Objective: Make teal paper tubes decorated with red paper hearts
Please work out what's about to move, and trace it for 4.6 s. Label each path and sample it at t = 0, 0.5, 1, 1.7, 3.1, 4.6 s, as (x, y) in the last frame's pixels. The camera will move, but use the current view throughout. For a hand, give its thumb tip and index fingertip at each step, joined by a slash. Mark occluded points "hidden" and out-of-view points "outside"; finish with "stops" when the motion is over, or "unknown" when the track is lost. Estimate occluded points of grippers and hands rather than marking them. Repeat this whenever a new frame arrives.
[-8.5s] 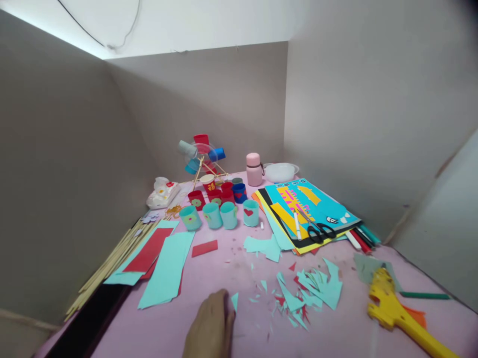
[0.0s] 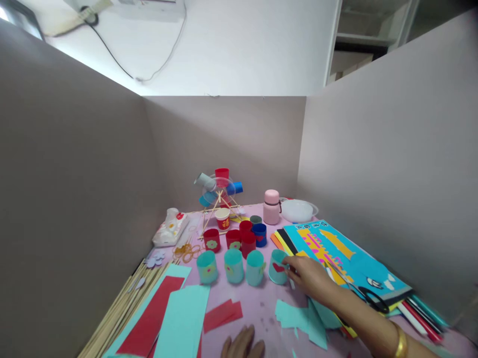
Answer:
teal paper tube with red heart: (279, 267) (281, 264) (281, 254) hidden (279, 264) (280, 261)
teal paper tube with green flower: (208, 267) (208, 267) (210, 265) (217, 272) (207, 268) (207, 265)
right hand: (290, 270)/(282, 268) (285, 265)/(287, 264) (269, 265)/(268, 259) (261, 266)/(262, 261) (281, 263)/(281, 265) (284, 256)/(285, 253)

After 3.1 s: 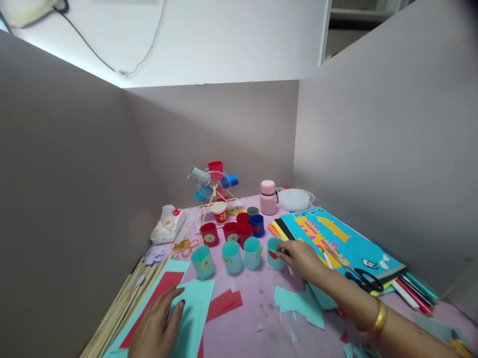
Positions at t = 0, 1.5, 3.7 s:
wide teal paper strip: (190, 318) hidden outside
left hand: (182, 300)/(184, 289) (211, 278)/(212, 268) outside
right hand: (277, 252)/(277, 254) (279, 246)/(281, 242) outside

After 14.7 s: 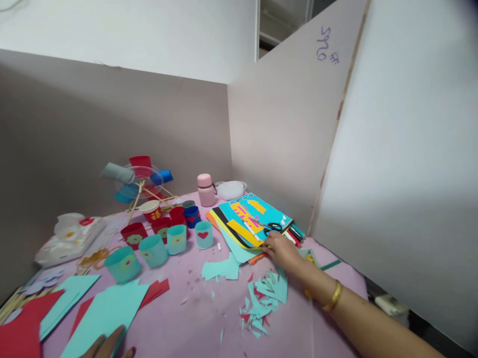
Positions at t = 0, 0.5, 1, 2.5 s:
wide teal paper strip: (106, 316) (106, 316) (106, 316) (103, 337)
stack of colored paper with blue cover: (249, 222) (250, 218) (251, 211) (251, 224)
right hand: (262, 246)/(261, 239) (261, 239)/(260, 233) (258, 223)/(258, 221) (242, 271)/(241, 272)

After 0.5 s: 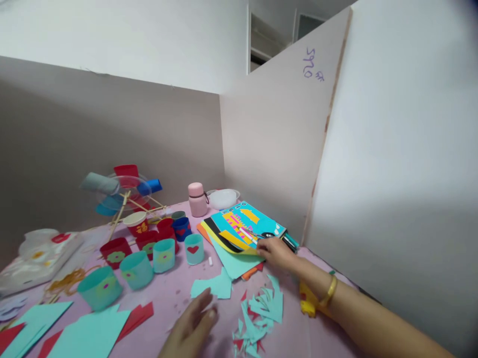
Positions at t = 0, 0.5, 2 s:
wide teal paper strip: (90, 337) (90, 337) outside
left hand: (220, 293)/(215, 286) (225, 252)/(222, 248) outside
right hand: (255, 251)/(254, 245) (251, 235)/(251, 232) (235, 289)/(234, 290)

